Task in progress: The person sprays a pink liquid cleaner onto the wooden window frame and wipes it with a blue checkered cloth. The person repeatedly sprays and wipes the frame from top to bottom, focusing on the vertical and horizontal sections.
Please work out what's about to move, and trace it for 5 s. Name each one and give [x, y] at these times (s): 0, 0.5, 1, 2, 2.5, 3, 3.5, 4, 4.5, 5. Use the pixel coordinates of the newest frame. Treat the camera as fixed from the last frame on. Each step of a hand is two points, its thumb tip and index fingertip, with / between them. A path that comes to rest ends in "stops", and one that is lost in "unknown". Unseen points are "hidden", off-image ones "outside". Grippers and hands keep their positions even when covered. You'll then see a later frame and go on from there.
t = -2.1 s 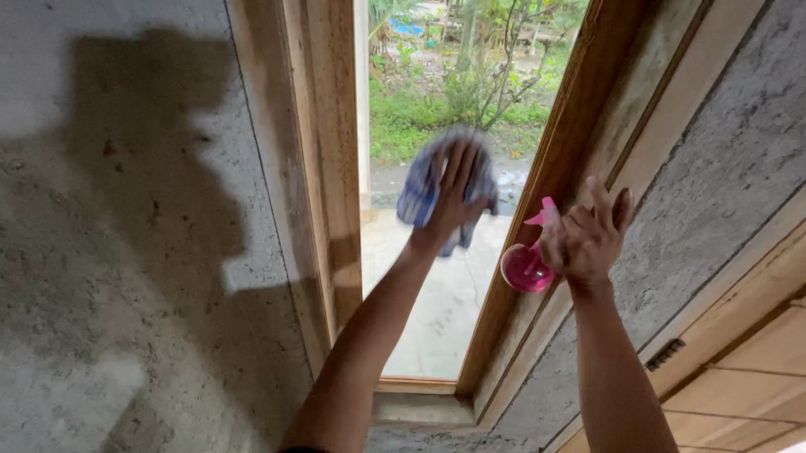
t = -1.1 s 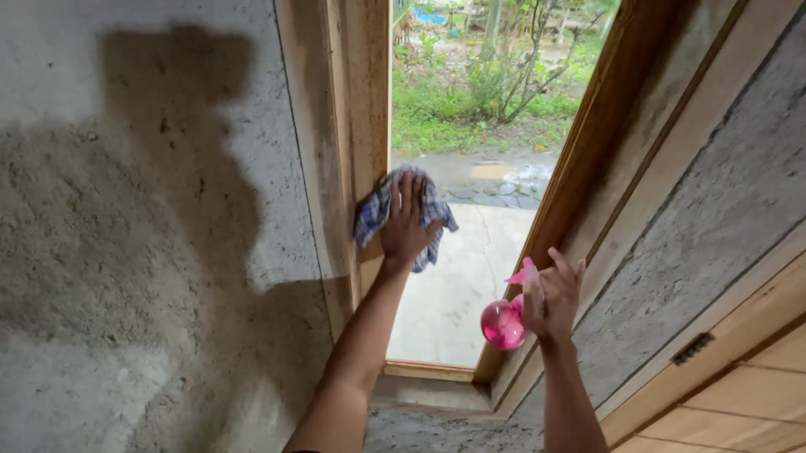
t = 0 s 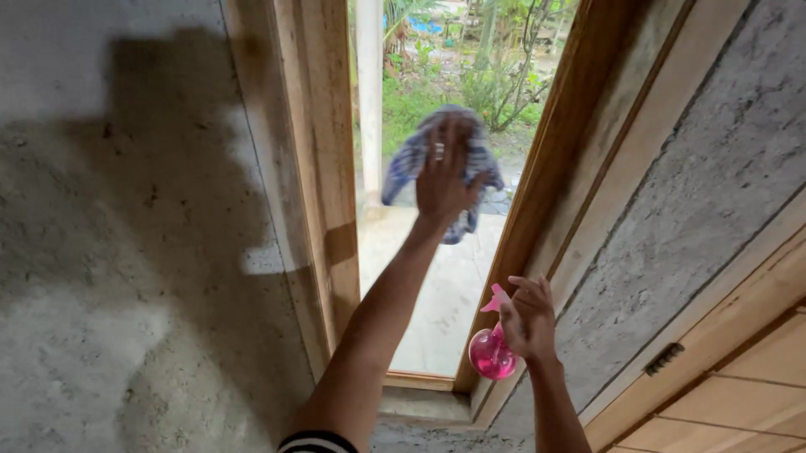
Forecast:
blue checkered cloth: [443, 166] [390, 228] [407, 329] [426, 294] [415, 287] [456, 264] [406, 246] [379, 217] [430, 209] [458, 193]
pink spray bottle: [494, 342] [483, 355] [425, 368] [410, 347] [411, 335] [393, 328] [353, 283] stops
left hand: [485, 172]/[463, 132] [426, 232]/[407, 193] [422, 326]/[416, 294] [410, 306]/[404, 287] [431, 354]/[407, 286] [399, 309]/[407, 280] [366, 256]/[349, 220] [362, 254]/[340, 215] stops
right hand: [501, 307]/[506, 318] [500, 316]/[486, 313] [439, 338]/[440, 333] [428, 306]/[420, 323] [431, 316]/[403, 322] [461, 266]/[464, 265] [384, 258]/[380, 247] [374, 240]/[370, 214] [415, 230]/[425, 206] [436, 209]/[448, 175]

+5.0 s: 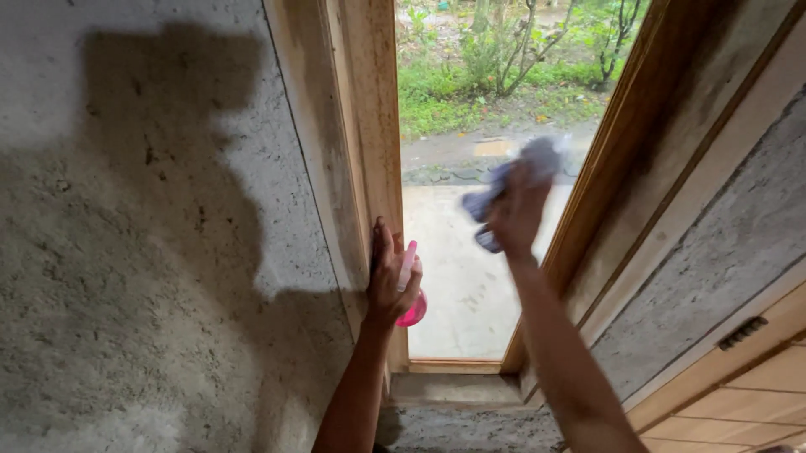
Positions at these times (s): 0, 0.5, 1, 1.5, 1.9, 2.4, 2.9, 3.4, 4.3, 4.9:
blue checkered cloth: [513, 189] [543, 169] [520, 171] [494, 170] [425, 192] [431, 223] [475, 207] [513, 97] [510, 241] [429, 255]
pink spray bottle: [411, 294] [406, 295] [404, 299] [404, 296] [405, 297] [405, 295] [406, 297] [408, 297] [406, 299] [412, 319]
left hand: [423, 264]/[387, 221] [418, 263]/[385, 223] [416, 263]/[382, 221] [418, 260]/[382, 219] [415, 263]/[403, 237] [414, 262]/[394, 225] [416, 263]/[387, 224] [416, 269]/[413, 248] [418, 269]/[384, 225] [421, 292]/[411, 271]
right hand: [488, 206]/[501, 169] [534, 181]/[556, 136] [505, 181]/[516, 149] [477, 194]/[490, 157] [421, 199]/[410, 175] [427, 229]/[422, 210] [471, 214]/[476, 188] [504, 114]/[515, 63] [497, 250]/[503, 215] [426, 267]/[417, 261]

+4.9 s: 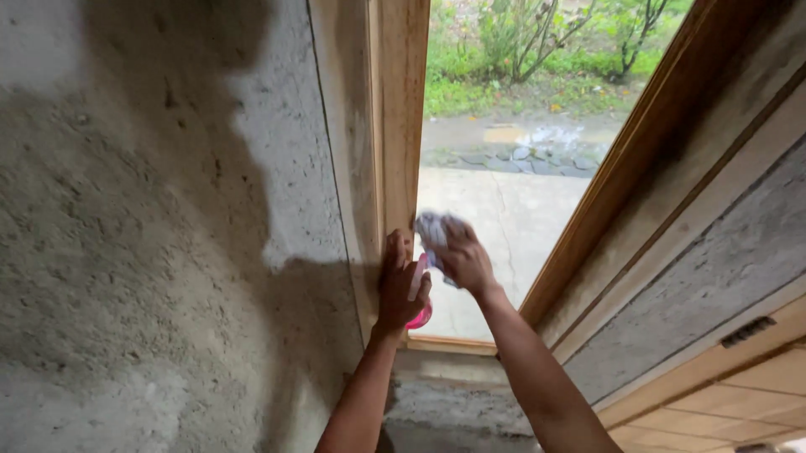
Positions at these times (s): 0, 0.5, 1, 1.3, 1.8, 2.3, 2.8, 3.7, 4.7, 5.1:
blue checkered cloth: [440, 237] [555, 190] [552, 208] [520, 264] [482, 241] [465, 193] [442, 202] [458, 230] [492, 251] [509, 220]
pink spray bottle: [419, 299] [416, 317] [413, 320] [416, 319] [414, 320] [417, 319] [417, 326] [408, 319] stops
left hand: [429, 273]/[420, 252] [428, 288]/[408, 251] [422, 290]/[408, 259] [422, 287]/[412, 260] [422, 286]/[419, 277] [428, 287]/[426, 278] [423, 294]/[422, 282] [419, 291]/[409, 265] [419, 288]/[417, 289] [413, 289]/[412, 290]
right hand: [435, 248]/[427, 241] [542, 216]/[554, 171] [540, 228]/[553, 189] [510, 274]/[517, 245] [470, 261]/[470, 230] [456, 209]/[452, 185] [432, 214]/[425, 190] [446, 245]/[443, 231] [484, 267]/[483, 237] [495, 241]/[504, 202]

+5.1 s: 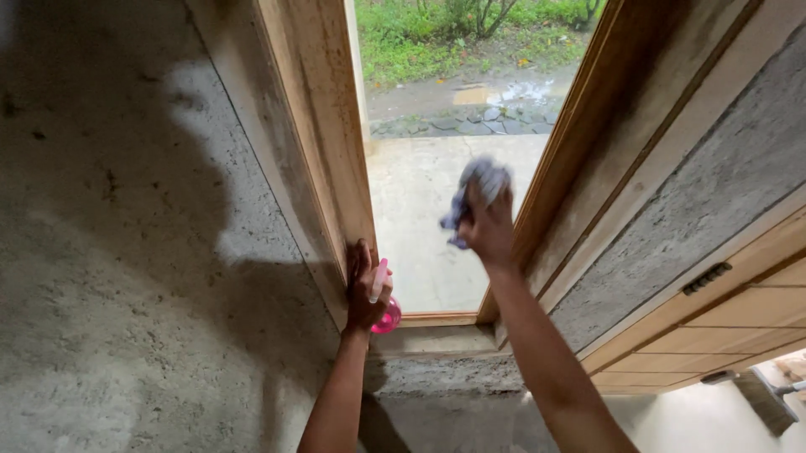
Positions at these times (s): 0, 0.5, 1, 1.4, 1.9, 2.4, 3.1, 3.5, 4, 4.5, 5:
blue checkered cloth: [476, 196] [479, 230] [477, 267] [478, 127] [437, 276] [417, 283] [455, 287] [450, 299] [422, 226] [433, 281] [411, 216]
pink spray bottle: [384, 305] [383, 303] [387, 307] [386, 301] [414, 335] [428, 333] [489, 329] [512, 346] [501, 345] [488, 341] [495, 337]
left hand: [387, 276]/[386, 276] [389, 275]/[365, 241] [388, 273]/[375, 246] [392, 272]/[375, 242] [424, 304]/[409, 266] [423, 295]/[417, 284] [477, 304]/[468, 303] [447, 295]/[426, 294] [422, 238]/[400, 236] [425, 273]/[405, 266] [442, 212]/[435, 192]
right hand: [465, 218]/[468, 178] [467, 245]/[477, 215] [465, 275]/[480, 245] [460, 151]/[470, 113] [444, 292]/[431, 261] [436, 327]/[433, 300] [488, 312]/[488, 312] [506, 314]/[504, 330] [492, 319]/[492, 329] [481, 318]/[481, 329] [490, 315]/[489, 325]

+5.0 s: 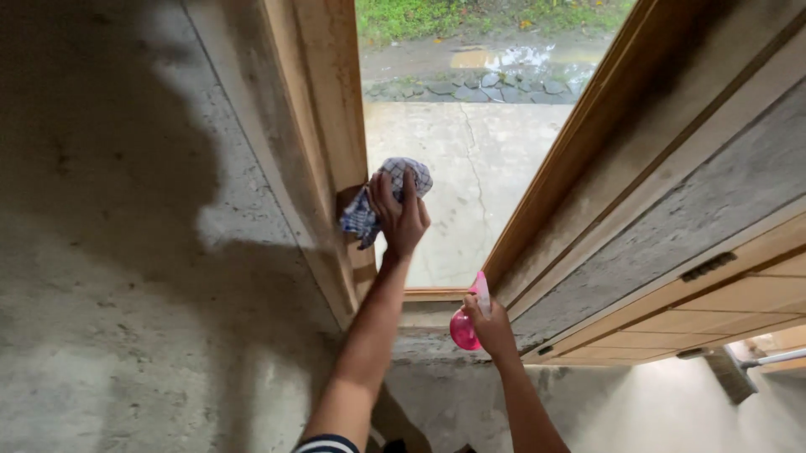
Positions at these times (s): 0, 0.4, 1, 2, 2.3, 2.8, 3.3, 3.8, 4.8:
blue checkered cloth: [387, 195] [403, 261] [433, 253] [463, 230] [475, 220] [466, 277] [431, 266] [445, 281] [481, 292]
pink spray bottle: [469, 321] [492, 320] [507, 299] [526, 264] [525, 272] [522, 346] [493, 344] [482, 340] [499, 340]
left hand: [419, 192]/[413, 171] [423, 272]/[438, 252] [449, 264]/[470, 246] [476, 239]/[491, 217] [495, 224]/[502, 205] [485, 273]/[462, 261] [410, 254]/[396, 260] [418, 263]/[421, 271] [462, 273]/[472, 273]
right hand: [465, 298]/[464, 308] [484, 297]/[483, 300] [499, 281]/[508, 276] [527, 246]/[531, 235] [522, 255]/[521, 236] [518, 319]/[519, 321] [493, 319]/[493, 323] [481, 317]/[483, 324] [499, 319]/[499, 321]

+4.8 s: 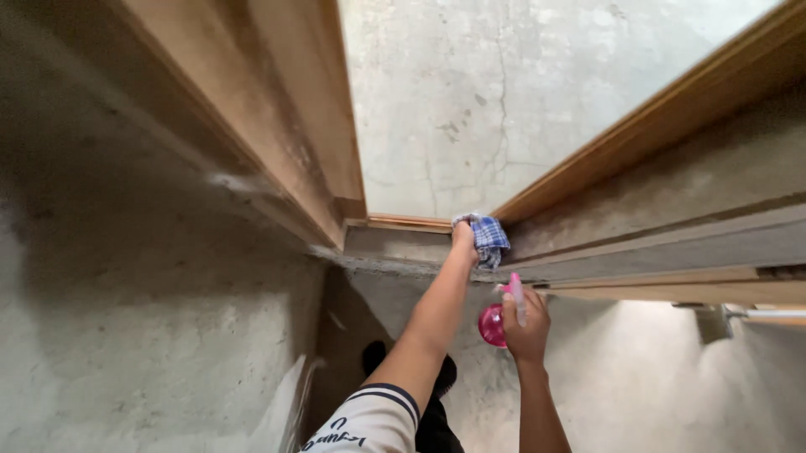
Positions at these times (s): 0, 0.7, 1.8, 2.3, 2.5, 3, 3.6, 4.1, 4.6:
blue checkered cloth: [485, 237] [437, 221] [405, 221] [413, 188] [419, 192] [395, 206] [404, 201] [399, 219] [461, 224]
pink spray bottle: [497, 317] [462, 323] [458, 324] [420, 298] [423, 300] [430, 297] [430, 300] [450, 309] [472, 320]
left hand: [469, 212]/[479, 213] [424, 201]/[437, 207] [385, 212]/[397, 206] [400, 183]/[401, 175] [397, 182]/[397, 177] [382, 190]/[394, 190] [389, 171]/[392, 173] [380, 205]/[388, 203] [448, 209]/[458, 206]
right hand: [503, 294]/[502, 295] [463, 300]/[462, 301] [461, 301]/[458, 296] [421, 279]/[424, 278] [423, 280]/[424, 278] [428, 275]/[430, 273] [428, 278]/[431, 279] [451, 289]/[448, 283] [477, 301]/[475, 295]

